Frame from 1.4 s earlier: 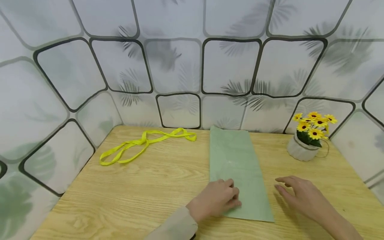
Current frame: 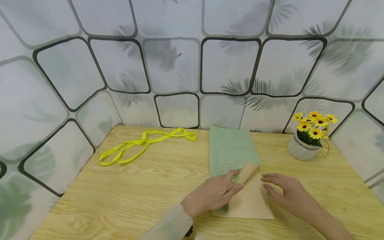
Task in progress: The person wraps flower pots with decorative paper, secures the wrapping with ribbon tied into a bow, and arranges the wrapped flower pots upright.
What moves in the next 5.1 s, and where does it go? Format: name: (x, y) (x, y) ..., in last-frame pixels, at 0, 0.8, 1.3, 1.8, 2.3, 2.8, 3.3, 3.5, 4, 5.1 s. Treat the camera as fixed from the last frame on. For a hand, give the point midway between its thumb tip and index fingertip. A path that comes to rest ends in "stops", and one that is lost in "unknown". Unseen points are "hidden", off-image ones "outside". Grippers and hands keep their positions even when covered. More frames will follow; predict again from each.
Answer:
left hand: (241, 178) (223, 176) (212, 173) (204, 183) (204, 191) (198, 195) (201, 192) (198, 192) (194, 193) (198, 192)
right hand: (262, 184) (256, 202) (263, 203) (272, 202) (283, 203) (288, 204) (287, 204) (285, 204) (280, 203) (284, 193)

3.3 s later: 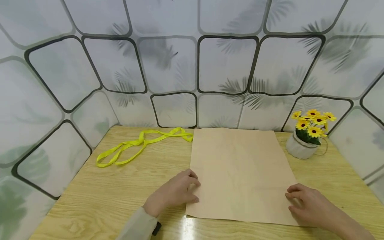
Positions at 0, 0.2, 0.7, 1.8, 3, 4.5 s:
right hand: (286, 203) (283, 203) (278, 202) (282, 192) (312, 141) (307, 141)

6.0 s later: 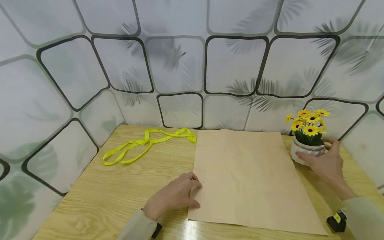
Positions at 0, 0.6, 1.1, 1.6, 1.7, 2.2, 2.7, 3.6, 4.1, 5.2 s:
white pot of yellow flowers: (308, 139) (296, 137) (285, 139) (279, 140) (278, 140) (271, 141) (262, 141) (243, 141) (233, 142) (235, 150)
right hand: (310, 144) (297, 146) (287, 148) (282, 149) (281, 149) (273, 150) (265, 151) (246, 150) (236, 151) (238, 155)

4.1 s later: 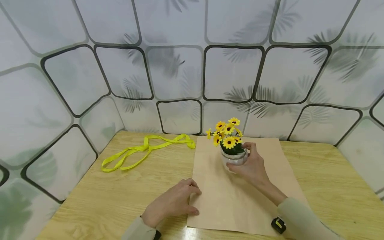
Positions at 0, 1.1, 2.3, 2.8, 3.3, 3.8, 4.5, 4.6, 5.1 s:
white pot of yellow flowers: (231, 147) (234, 155) (235, 154) (235, 154) (235, 154) (235, 153) (223, 148) (222, 148) (219, 148)
left hand: (201, 204) (199, 202) (233, 157) (235, 155) (238, 158) (238, 158) (225, 148) (222, 148) (217, 152)
right hand: (235, 156) (237, 160) (255, 164) (253, 164) (251, 163) (250, 160) (238, 151) (237, 151) (234, 152)

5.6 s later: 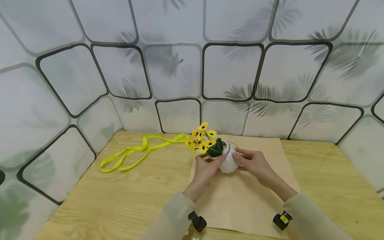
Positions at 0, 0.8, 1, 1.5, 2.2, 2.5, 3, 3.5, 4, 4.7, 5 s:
white pot of yellow flowers: (217, 148) (216, 151) (214, 153) (210, 157) (210, 159) (218, 158) (220, 160) stops
left hand: (215, 154) (220, 152) (218, 153) (216, 156) (218, 174) (220, 167) (224, 160) stops
right hand: (232, 151) (233, 150) (230, 150) (226, 150) (224, 155) (225, 156) (234, 155) (287, 174) (289, 176) (293, 167) (293, 164)

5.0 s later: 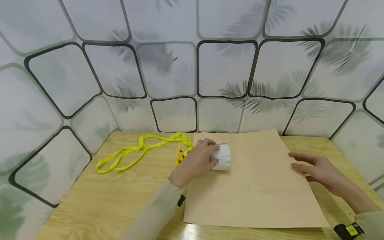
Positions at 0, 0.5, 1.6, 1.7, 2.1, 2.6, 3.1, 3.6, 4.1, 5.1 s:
green and peach wrapping paper: (241, 177) (241, 176) (232, 179) (229, 179) (226, 176) (224, 175) (222, 173) (213, 167) stops
white pot of yellow flowers: (218, 157) (218, 158) (217, 158) (216, 158) (212, 159) (186, 168) stops
left hand: (219, 154) (218, 155) (218, 156) (219, 155) (217, 156) (204, 136) (210, 151) (190, 151) (192, 158) (202, 148)
right hand: (288, 159) (284, 150) (231, 136) (227, 135) (217, 135) (214, 132) (211, 135) (217, 141) (216, 152) (221, 149)

